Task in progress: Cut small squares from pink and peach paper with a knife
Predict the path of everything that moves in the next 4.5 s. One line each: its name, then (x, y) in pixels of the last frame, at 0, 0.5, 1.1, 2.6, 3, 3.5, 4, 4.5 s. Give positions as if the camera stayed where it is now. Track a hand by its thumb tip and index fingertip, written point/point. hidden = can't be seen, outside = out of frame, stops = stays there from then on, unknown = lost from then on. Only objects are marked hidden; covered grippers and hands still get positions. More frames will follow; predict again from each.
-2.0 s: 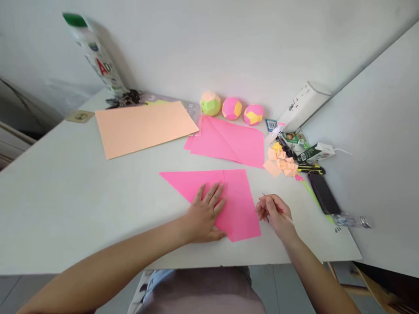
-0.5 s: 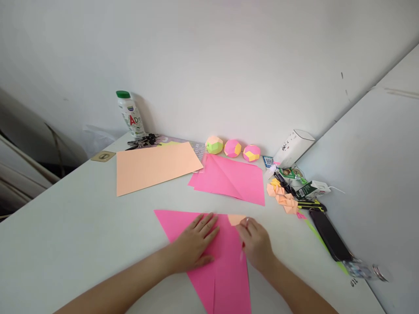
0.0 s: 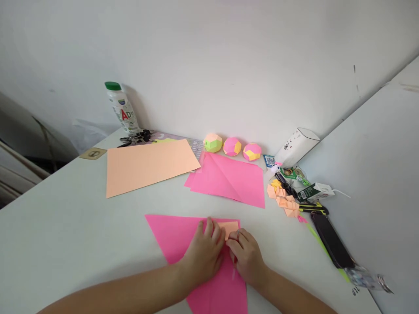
thin red pen refill: (236, 255) (240, 243) (242, 243) (242, 242) (242, 244) (242, 244) (251, 230) (252, 230)
left hand: (224, 253)/(222, 232) (221, 236)/(225, 238) (221, 232)/(229, 230) (219, 233)/(227, 230) (219, 232)/(227, 229) (219, 233)/(227, 229) (218, 235)/(226, 230) (217, 238)/(225, 234)
right hand: (237, 242)/(228, 249) (234, 240)/(228, 244) (236, 235)/(230, 238) (238, 233)/(232, 238) (238, 234)/(233, 238) (239, 234)/(233, 239) (243, 226)/(239, 231) (243, 225)/(242, 233)

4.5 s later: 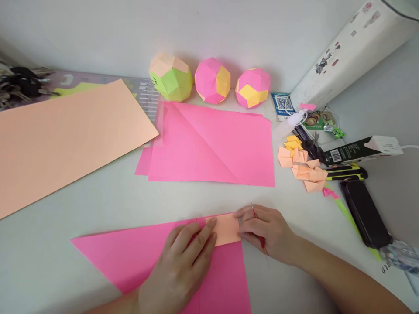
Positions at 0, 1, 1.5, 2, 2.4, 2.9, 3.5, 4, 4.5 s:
left hand: (204, 251)/(217, 239) (203, 254)/(218, 239) (202, 256)/(218, 239) (201, 255)/(217, 238) (202, 254)/(218, 238) (203, 252)/(216, 241) (201, 255)/(215, 243) (203, 254)/(215, 246) (215, 263)/(227, 248)
right hand: (245, 226)/(243, 242) (247, 224)/(244, 242) (241, 225)/(235, 223) (239, 225)/(235, 218) (244, 222)/(235, 218) (237, 229)/(238, 220) (237, 231)/(238, 221) (239, 229)/(240, 225) (241, 228)/(241, 226)

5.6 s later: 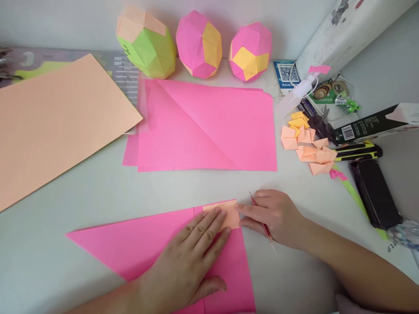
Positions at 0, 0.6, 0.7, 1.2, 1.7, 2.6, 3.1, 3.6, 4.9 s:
thin red pen refill: (264, 224) (264, 224) (264, 224) (264, 226) (264, 223) (271, 223) (224, 224) (226, 216) (225, 216)
left hand: (227, 285)/(230, 231) (226, 281)/(230, 231) (226, 280)/(231, 231) (227, 277)/(229, 230) (226, 276)/(230, 230) (232, 278)/(224, 226) (233, 275)/(226, 225) (230, 267)/(222, 222) (232, 271)/(225, 221)
right hand: (240, 218)/(238, 210) (240, 218)/(237, 205) (240, 219)/(237, 205) (241, 218)/(237, 205) (240, 218)/(239, 210) (245, 220)/(232, 206) (198, 211)/(202, 217) (201, 207)/(213, 216) (199, 205)/(211, 216)

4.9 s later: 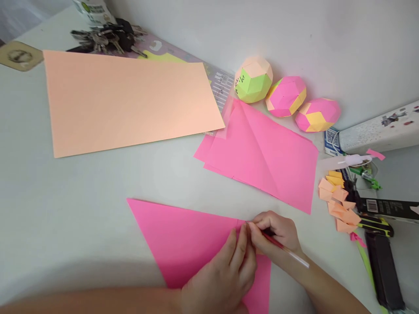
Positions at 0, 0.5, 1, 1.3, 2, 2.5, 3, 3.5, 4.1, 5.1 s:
folded pink paper sheet with pointed corner: (209, 251) (209, 251) (209, 251) (209, 251) (209, 251) (209, 251) (209, 251) (224, 268) (225, 272) (218, 219)
small peach paper rectangle: (260, 243) (260, 243) (260, 243) (260, 243) (260, 243) (261, 246) (280, 245) (288, 246) (288, 246) (250, 274)
thin red pen refill: (278, 244) (277, 245) (278, 244) (283, 238) (290, 244) (286, 257) (308, 265) (319, 267) (320, 268) (286, 297)
left hand: (252, 301)/(257, 246) (251, 302)/(256, 247) (252, 303)/(256, 248) (251, 304)/(256, 248) (252, 309)/(255, 254) (224, 252)/(224, 229) (213, 243)/(204, 225) (212, 241)/(209, 226) (210, 241)/(206, 233) (227, 248)/(235, 212)
right hand: (251, 224)/(258, 238) (251, 225)/(258, 238) (252, 225)/(259, 239) (256, 220)/(264, 231) (275, 227)/(271, 218) (269, 250)/(271, 242) (292, 255)/(292, 240) (306, 260)/(303, 240) (305, 259)/(303, 241) (263, 283)/(267, 276)

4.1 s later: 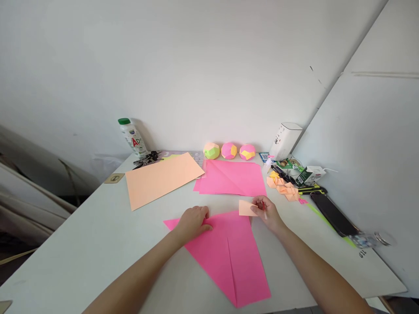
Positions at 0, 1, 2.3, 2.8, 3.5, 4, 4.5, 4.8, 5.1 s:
folded pink paper sheet with pointed corner: (227, 247) (212, 215) (207, 211) stops
small peach paper rectangle: (247, 208) (233, 228) (232, 236) stops
thin red pen refill: (263, 209) (250, 228) (250, 236) (250, 233) (251, 233) (251, 234) (252, 233) (255, 236) (254, 236)
left hand: (210, 225)/(206, 221) (221, 227)/(219, 208) (222, 229)/(228, 230) (226, 233)/(229, 236) (225, 234)/(228, 240) (229, 248)/(228, 239) (229, 247)/(227, 238) stops
right hand: (251, 206)/(254, 203) (238, 226)/(240, 224) (237, 233)/(235, 232) (237, 232)/(235, 230) (238, 231)/(235, 229) (238, 231)/(236, 230) (241, 231)/(240, 228) (245, 231)/(244, 236) (244, 231)/(246, 237)

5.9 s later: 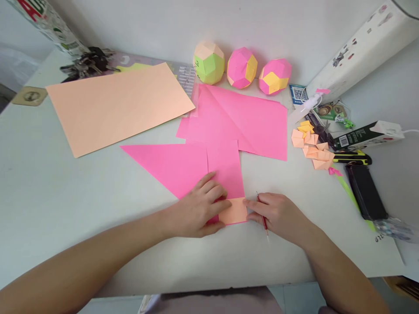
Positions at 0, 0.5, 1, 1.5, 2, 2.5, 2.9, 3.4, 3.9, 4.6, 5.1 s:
left hand: (223, 222)/(230, 209) (221, 221)/(228, 210) (221, 219)/(229, 209) (220, 218)/(228, 210) (220, 218)/(230, 209) (223, 212)/(228, 203) (222, 213)/(228, 203) (223, 213)/(229, 204) (223, 211)/(228, 204) (222, 206)/(223, 201) (222, 208)/(220, 203)

